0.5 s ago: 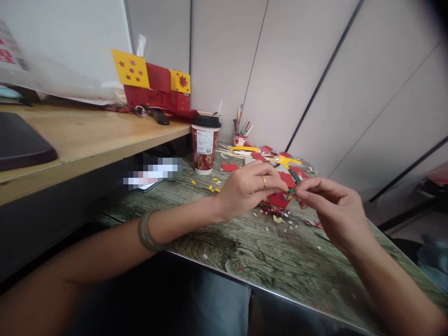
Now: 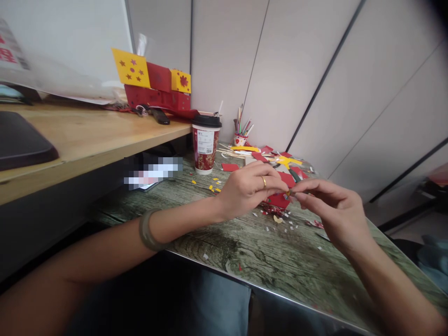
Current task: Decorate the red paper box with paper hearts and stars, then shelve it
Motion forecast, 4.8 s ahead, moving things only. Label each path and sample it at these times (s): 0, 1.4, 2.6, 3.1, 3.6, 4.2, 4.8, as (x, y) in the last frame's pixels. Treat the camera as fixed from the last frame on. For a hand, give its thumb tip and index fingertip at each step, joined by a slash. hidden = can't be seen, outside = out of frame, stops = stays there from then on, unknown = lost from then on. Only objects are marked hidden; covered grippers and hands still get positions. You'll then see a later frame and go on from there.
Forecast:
left hand: (283, 190)/(289, 191) (291, 200)/(288, 185) (283, 195)/(290, 190) (285, 197)/(288, 190) (282, 192)/(285, 189) (283, 193)/(282, 189) (285, 194)/(283, 195)

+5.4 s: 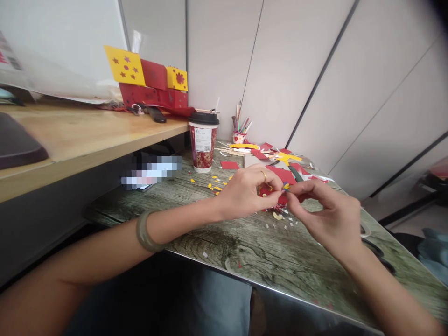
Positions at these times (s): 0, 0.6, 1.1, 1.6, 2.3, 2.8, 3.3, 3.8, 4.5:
decorated red paper box: (278, 188) (278, 188) (278, 188) (278, 188) (278, 185) (280, 184) (278, 175) (277, 168) (281, 169)
small multicolored paper heart: (286, 188) (284, 187) (285, 188) (286, 188) (312, 178) (316, 175) (305, 178) (298, 177) (297, 180)
left hand: (278, 191)/(280, 196) (279, 195)/(280, 200) (280, 194)/(282, 197) (281, 191)/(283, 193) (264, 195)/(276, 159) (267, 195)/(263, 156) (271, 181)/(268, 160) (273, 178)/(262, 155) (280, 180)/(263, 157)
right hand: (291, 195)/(291, 197) (289, 197)/(286, 195) (289, 196)/(287, 196) (291, 195)/(291, 197) (311, 178)/(313, 183) (315, 173)/(315, 177) (306, 178)/(304, 184) (295, 187)/(297, 192) (297, 186)/(299, 189)

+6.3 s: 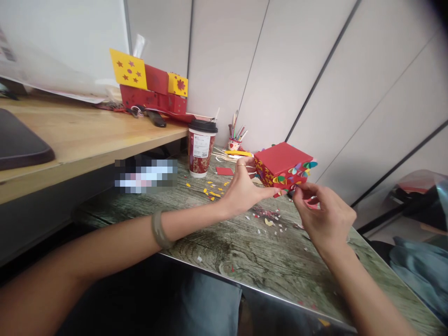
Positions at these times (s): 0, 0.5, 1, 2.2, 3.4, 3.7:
decorated red paper box: (283, 167) (284, 170) (282, 170) (277, 174) stops
left hand: (282, 190)/(258, 161) (283, 190)/(258, 161) (281, 190)/(258, 160) (265, 180)/(260, 163) (267, 182)/(260, 164) (269, 182)/(258, 163)
right hand: (298, 190)/(300, 187) (299, 189)/(301, 188) (297, 189)/(299, 188) (292, 191)/(288, 187) (292, 194)/(288, 191) (289, 192)/(289, 191)

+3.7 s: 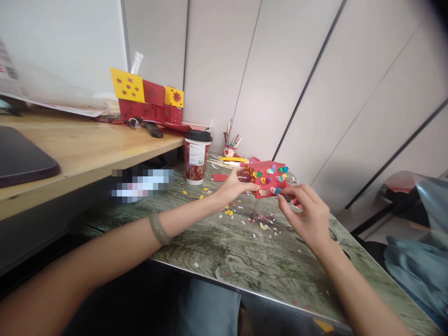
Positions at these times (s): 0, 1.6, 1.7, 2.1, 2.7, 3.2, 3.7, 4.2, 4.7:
decorated red paper box: (268, 179) (252, 186) (253, 188) (256, 199) stops
small multicolored paper heart: (278, 190) (282, 186) (281, 187) (281, 192) (274, 194) (270, 194) (270, 195) (266, 193) hidden
thin white tape roll: (335, 236) (335, 236) (335, 236) (335, 236) (335, 236) (335, 236) (335, 236) (335, 236) (315, 220)
left hand: (261, 187)/(251, 169) (259, 193)/(242, 176) unknown
right hand: (280, 196)/(280, 195) (282, 190)/(280, 193) (281, 192)/(280, 193) (280, 195)/(281, 199) (275, 196)/(274, 198) (273, 200)/(273, 193) (272, 197)/(271, 196) (338, 187)/(339, 184) (310, 221)/(315, 226)

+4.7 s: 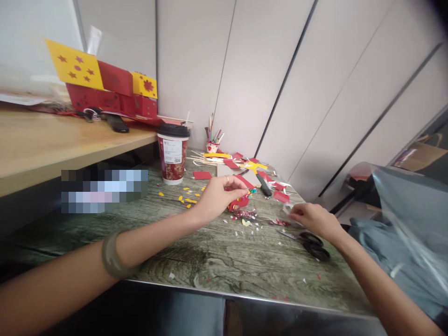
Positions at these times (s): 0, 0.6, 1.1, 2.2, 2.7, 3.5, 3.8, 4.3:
thin white tape roll: (293, 212) (263, 205) (257, 198) (262, 194) (267, 198) (270, 199) stops
left hand: (247, 191)/(246, 192) (256, 201)/(253, 200) (251, 195)/(250, 197) (253, 192)/(255, 189) (253, 193)/(257, 189) (255, 196)/(254, 194) stops
right hand: (289, 212)/(293, 217) (276, 221)/(269, 223) (267, 195)/(259, 182) (261, 193)/(261, 186) (261, 195)/(261, 197) stops

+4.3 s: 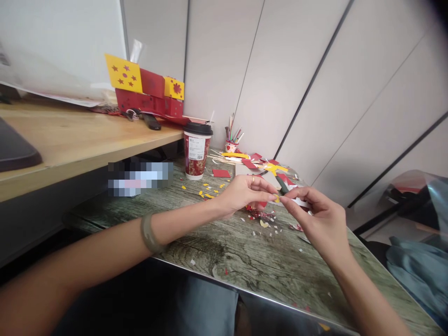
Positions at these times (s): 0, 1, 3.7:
small multicolored paper heart: (277, 199) (274, 197) (272, 231)
thin white tape roll: (298, 203) (295, 202) (308, 239)
left hand: (279, 198)/(276, 194) (275, 196)/(275, 193) (272, 234)/(274, 231)
right hand: (283, 198)/(286, 201) (284, 198)/(288, 201) (328, 236)/(306, 228)

